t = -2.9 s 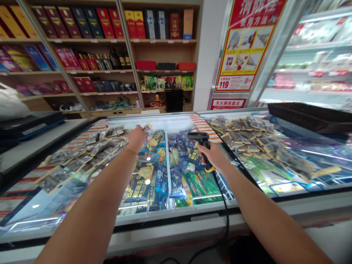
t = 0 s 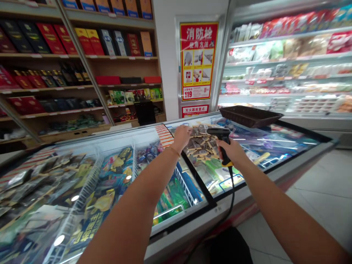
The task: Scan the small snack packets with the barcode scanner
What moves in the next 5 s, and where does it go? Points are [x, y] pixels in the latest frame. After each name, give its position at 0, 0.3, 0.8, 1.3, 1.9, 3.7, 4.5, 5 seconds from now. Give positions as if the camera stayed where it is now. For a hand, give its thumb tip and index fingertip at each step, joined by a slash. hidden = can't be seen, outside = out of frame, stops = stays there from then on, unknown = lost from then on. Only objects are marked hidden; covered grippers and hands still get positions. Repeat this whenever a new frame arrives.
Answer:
black and yellow barcode scanner: [223, 142] [185, 146] [155, 162] [158, 164] [149, 169] [168, 159] [233, 141] [179, 148]
small clear snack packet with tan edges: hidden hidden [63, 184] [123, 166] [124, 157] [129, 157] [206, 131] hidden
left hand: [190, 132]/[193, 133] [147, 146]/[145, 142] [93, 172]/[82, 174] [125, 166]/[118, 168] [125, 160]/[121, 155] [126, 157]/[119, 153] [201, 133]/[203, 129] [134, 153]/[132, 148]
right hand: [215, 141]/[220, 143] [178, 146]/[183, 148] [148, 164]/[154, 164] [152, 166]/[156, 166] [145, 175]/[150, 174] [162, 160]/[166, 162] [225, 141]/[229, 143] [173, 149]/[178, 150]

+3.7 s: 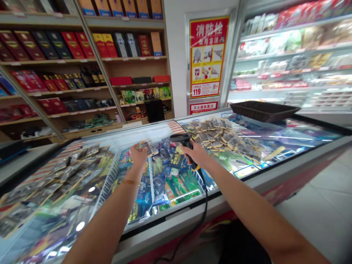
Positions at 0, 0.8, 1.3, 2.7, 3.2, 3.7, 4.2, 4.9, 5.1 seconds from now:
black and yellow barcode scanner: [186, 147] [248, 131] [196, 137] [175, 150] [172, 153] [171, 154] [170, 153] [180, 148] [200, 145]
small clear snack packet with tan edges: [147, 147] [219, 124] hidden hidden hidden hidden hidden hidden hidden
small clear snack packet with tan edges: hidden hidden hidden [123, 140] [148, 145] [148, 145] [148, 145] [151, 146] [163, 141]
left hand: [145, 147]/[139, 144] [214, 125]/[217, 122] [152, 145]/[149, 140] [127, 145]/[123, 146] [148, 148]/[148, 147] [149, 147]/[148, 147] [147, 149]/[147, 147] [150, 146]/[146, 145] [163, 142]/[158, 140]
right hand: [181, 148]/[184, 149] [240, 131]/[243, 133] [190, 139]/[195, 140] [169, 152]/[173, 153] [167, 157]/[171, 158] [166, 158]/[171, 160] [166, 158]/[169, 159] [174, 149]/[178, 150] [194, 146]/[198, 148]

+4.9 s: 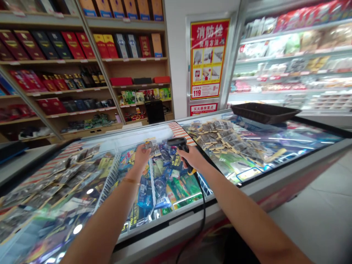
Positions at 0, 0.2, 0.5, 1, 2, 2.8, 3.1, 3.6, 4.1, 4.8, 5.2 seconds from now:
black and yellow barcode scanner: [183, 150] [203, 147] [241, 134] [240, 128] [177, 151] [177, 153] [172, 157] [170, 158] [171, 157] [245, 134] [239, 136]
small clear snack packet with tan edges: [152, 147] [164, 143] [197, 127] [205, 125] hidden hidden hidden hidden hidden hidden hidden
small clear snack packet with tan edges: hidden hidden hidden hidden hidden hidden [146, 150] [145, 150] [168, 141] [194, 131] [203, 132]
left hand: [151, 148]/[147, 146] [165, 144]/[159, 142] [198, 131]/[196, 128] [204, 124]/[202, 118] [89, 168]/[76, 166] unknown
right hand: [176, 152]/[180, 153] [197, 148]/[201, 150] [233, 135]/[237, 137] [232, 129]/[236, 130] [171, 153]/[175, 154] [172, 157]/[175, 156] [167, 162]/[171, 162] [166, 165]/[169, 164] [168, 162]/[171, 162] [236, 135]/[241, 138] [231, 137]/[235, 139]

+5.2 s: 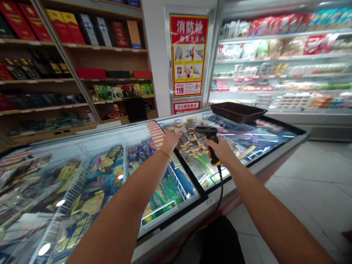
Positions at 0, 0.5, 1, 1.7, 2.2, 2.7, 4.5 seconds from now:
black and yellow barcode scanner: [211, 139] [155, 148] [145, 157] [147, 158] [143, 160] [136, 165] [220, 152]
small clear snack packet with tan edges: hidden hidden hidden [127, 160] [117, 152] [113, 151] hidden
left hand: [181, 134]/[174, 132] [110, 154]/[104, 151] [65, 165]/[63, 169] [127, 164]/[126, 166] [118, 155]/[114, 155] [113, 157]/[109, 153] unknown
right hand: [204, 140]/[208, 142] [147, 151]/[154, 151] [137, 160]/[143, 161] [140, 160]/[146, 160] [136, 164]/[141, 164] [129, 172]/[135, 172] [212, 152]/[217, 155]

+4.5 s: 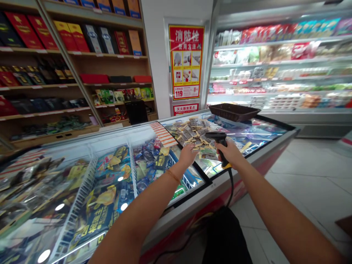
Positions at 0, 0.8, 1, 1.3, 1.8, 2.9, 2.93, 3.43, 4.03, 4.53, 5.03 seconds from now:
black and yellow barcode scanner: [220, 144] [148, 152] [150, 157] [148, 158] [147, 160] [140, 164] [140, 164] [139, 164] [200, 142] [220, 141] [183, 142]
small clear snack packet with tan edges: hidden hidden hidden [89, 178] hidden [111, 153] [111, 154] [109, 153] [165, 154] [201, 153] hidden
right hand: [213, 144]/[217, 146] [143, 154]/[147, 154] [143, 159]/[148, 159] [142, 161]/[146, 161] [141, 163]/[145, 163] [134, 169]/[138, 169] [134, 169]/[138, 169] [133, 171]/[138, 169] [193, 144]/[198, 146] [213, 142]/[217, 144] [176, 143]/[182, 145]

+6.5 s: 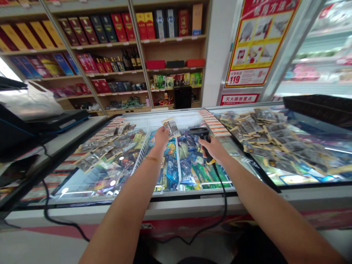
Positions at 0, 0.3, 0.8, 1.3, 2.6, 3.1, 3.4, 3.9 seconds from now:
black and yellow barcode scanner: [204, 140] [198, 142] [195, 146] [195, 145] [265, 133] [204, 136] [203, 138] [206, 140]
bunch of tan-edged snack packets: [107, 144] [107, 144] [107, 144] [107, 144] [107, 144] [107, 144] [107, 142] [135, 137]
right hand: [198, 140]/[201, 142] [193, 144]/[197, 146] [190, 150]/[194, 151] [191, 148]/[194, 150] [255, 134]/[260, 137] [197, 137]/[201, 138] [196, 139]/[200, 140] [201, 141]/[203, 142]

